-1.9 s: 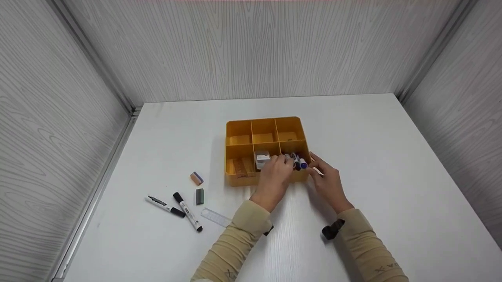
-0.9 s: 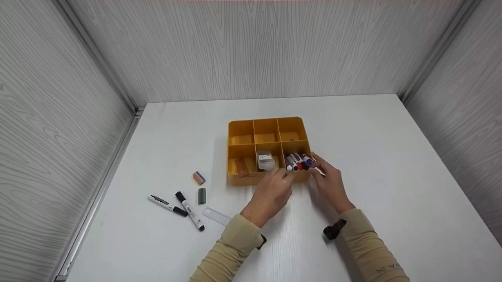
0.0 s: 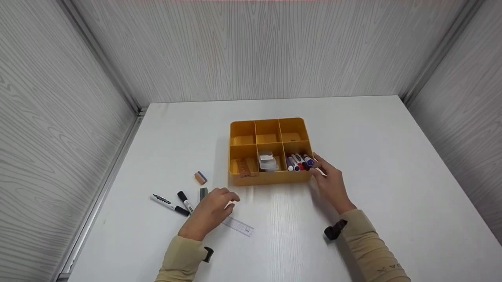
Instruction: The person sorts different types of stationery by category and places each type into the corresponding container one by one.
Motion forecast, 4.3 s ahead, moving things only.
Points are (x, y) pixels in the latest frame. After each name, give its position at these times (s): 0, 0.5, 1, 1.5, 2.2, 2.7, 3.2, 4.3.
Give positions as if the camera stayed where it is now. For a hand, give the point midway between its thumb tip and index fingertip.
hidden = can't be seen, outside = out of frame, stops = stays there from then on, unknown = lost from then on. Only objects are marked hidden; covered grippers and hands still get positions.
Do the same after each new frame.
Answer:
clear plastic ruler: (231, 223) (230, 222) (231, 222) (232, 219) (231, 216) (238, 210) (239, 208) (238, 221)
left hand: (234, 199) (221, 214) (221, 214) (223, 210) (213, 206) (216, 212) (228, 212) (250, 202)

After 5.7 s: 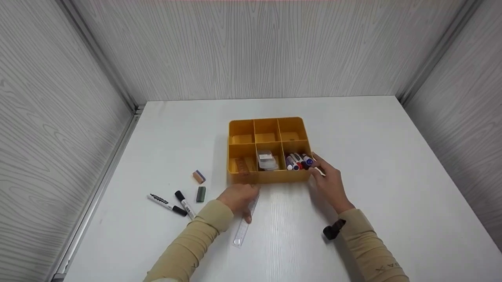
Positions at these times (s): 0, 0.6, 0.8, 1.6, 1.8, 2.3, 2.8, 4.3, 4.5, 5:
clear plastic ruler: (246, 222) (247, 223) (247, 225) hidden hidden hidden hidden (221, 215) (227, 208) (245, 212)
left hand: (252, 201) (253, 194) (252, 192) (253, 197) (253, 195) (251, 198) (251, 198) (258, 218) (258, 219) (236, 194)

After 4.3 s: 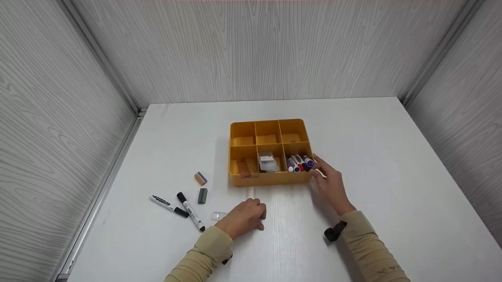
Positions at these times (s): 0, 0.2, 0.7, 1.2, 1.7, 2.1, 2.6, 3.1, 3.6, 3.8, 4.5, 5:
clear plastic ruler: (222, 217) (228, 209) (246, 214) (233, 217) hidden hidden hidden hidden (220, 235) (222, 236) hidden hidden
left hand: (260, 219) (260, 221) (238, 196) (233, 194) (231, 194) (233, 195) (232, 196) (234, 196) (233, 205) stops

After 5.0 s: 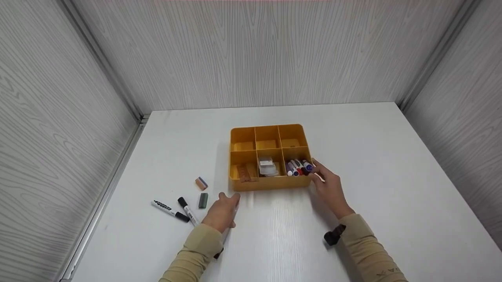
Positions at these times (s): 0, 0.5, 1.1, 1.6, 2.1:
clear plastic ruler: hidden hidden (229, 197) (234, 187) hidden
left hand: (233, 210) (235, 204) (232, 184) (235, 160) unknown

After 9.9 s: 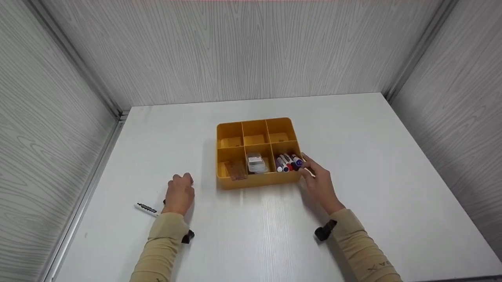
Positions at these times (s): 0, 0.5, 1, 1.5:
left hand: (188, 181) (191, 166) (212, 139) unknown

